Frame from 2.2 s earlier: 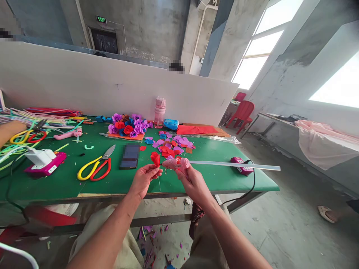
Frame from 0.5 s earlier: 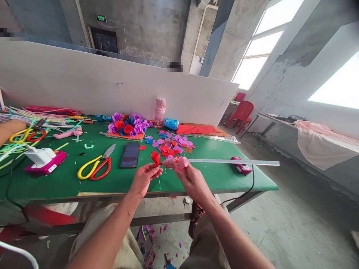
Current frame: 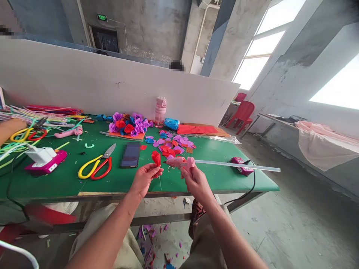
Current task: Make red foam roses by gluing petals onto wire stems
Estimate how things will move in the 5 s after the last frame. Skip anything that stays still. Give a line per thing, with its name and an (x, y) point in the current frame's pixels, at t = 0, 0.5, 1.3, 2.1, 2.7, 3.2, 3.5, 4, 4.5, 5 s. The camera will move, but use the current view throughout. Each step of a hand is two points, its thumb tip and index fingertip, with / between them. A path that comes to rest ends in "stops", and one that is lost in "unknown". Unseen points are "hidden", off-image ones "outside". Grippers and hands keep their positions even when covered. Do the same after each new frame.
pink hot glue gun: (182, 162) (178, 165) (174, 169) (174, 171) (176, 171) (177, 170) (193, 161) (197, 161) (200, 164) (200, 164)
red foam rosebud on wire stem: (156, 158) (156, 157) (155, 157) (155, 157) (155, 158) (155, 158) (153, 157) (152, 155) (165, 146) (165, 154)
left hand: (161, 167)/(160, 166) (161, 167)/(160, 166) (160, 168)/(159, 166) (161, 168)/(160, 167) (161, 168)/(160, 167) (160, 168)/(160, 167) (158, 166)/(158, 165) (155, 160)/(154, 157) (168, 155)/(165, 155) (167, 161)/(163, 162)
right hand: (183, 169)/(182, 175) (179, 171)/(180, 179) (174, 176)/(174, 181) (173, 178)/(172, 180) (175, 177)/(174, 179) (177, 176)/(175, 179) (189, 165)/(189, 167) (198, 164)/(202, 170) (163, 154)/(164, 152) (162, 158)/(162, 159)

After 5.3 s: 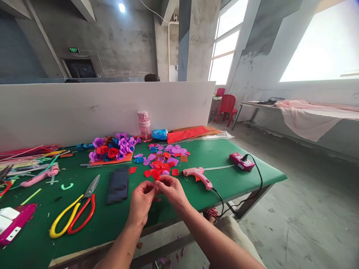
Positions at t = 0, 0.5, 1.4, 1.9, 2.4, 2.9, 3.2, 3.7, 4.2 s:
red foam rosebud on wire stem: (156, 175) (151, 172) (147, 172) (143, 170) (136, 169) (137, 169) (137, 168) (127, 168) (130, 168)
left hand: (161, 186)/(157, 189) (156, 184)/(153, 184) (153, 182)/(151, 183) (147, 179)/(146, 180) (145, 179)/(144, 180) (146, 180)/(144, 180) (146, 182)/(145, 181) (137, 179)/(135, 179) (138, 179)/(138, 180)
right hand: (155, 181)/(156, 183) (161, 174)/(159, 174) (160, 178)/(164, 185) (159, 178)/(165, 189) (163, 178)/(161, 178) (178, 163)/(178, 167) (181, 162)/(182, 165) (169, 148)/(170, 152) (172, 151)/(173, 152)

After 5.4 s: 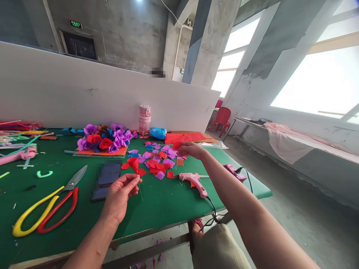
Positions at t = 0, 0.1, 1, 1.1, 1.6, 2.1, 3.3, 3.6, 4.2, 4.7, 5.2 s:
pink hot glue gun: (194, 180) (194, 180) (194, 180) (194, 180) (194, 180) (194, 180) (204, 173) (188, 184) (172, 202) (171, 204) (170, 204)
red foam rosebud on wire stem: (134, 164) (134, 164) (144, 172) (144, 171) (141, 171) (145, 172) (158, 176) (158, 177) (159, 180) stops
red foam petal: hidden hidden (153, 193) (155, 192) (154, 192) (155, 195) (155, 202) stops
left hand: (140, 178)/(138, 178) (141, 178)/(139, 177) (151, 185)/(145, 185) (149, 182)/(144, 183) (151, 183)/(147, 185) (156, 189)/(150, 190) (156, 193)/(154, 197) (152, 195)/(152, 198) stops
right hand: (178, 150)/(177, 150) (175, 152)/(172, 153) (159, 191)/(162, 192) (161, 190)/(164, 192) (162, 190)/(163, 192) (160, 192)/(162, 196) (204, 173)/(197, 174) (189, 186)/(184, 192) (179, 207)/(184, 213) (176, 207)/(181, 213) (176, 207)/(181, 213)

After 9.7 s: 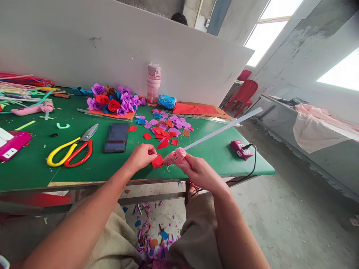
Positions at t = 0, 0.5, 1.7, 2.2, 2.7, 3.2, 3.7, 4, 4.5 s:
pink hot glue gun: (176, 157) (181, 155) (177, 156) (190, 151) (193, 148) (214, 155) stops
red foam rosebud on wire stem: (164, 143) (164, 143) (164, 144) (164, 145) (161, 140) (159, 132) (163, 128) (156, 127) (156, 131)
red foam petal: (157, 161) (157, 161) (158, 161) (158, 161) (159, 158) (158, 153) (172, 141) (175, 139) (174, 137)
left hand: (156, 156)/(155, 159) (155, 156)/(155, 158) (156, 156)/(155, 159) (155, 156)/(156, 158) (161, 151)/(157, 153) (160, 146)/(157, 146) (159, 141)/(156, 145) (158, 143)/(156, 144) (161, 146)/(158, 147)
right hand: (180, 163)/(182, 168) (183, 161)/(185, 167) (179, 162)/(183, 168) (194, 152)/(193, 162) (191, 144)/(191, 147) (164, 149)/(165, 154) (178, 138)/(176, 145) (180, 135)/(178, 142) (179, 136)/(178, 140)

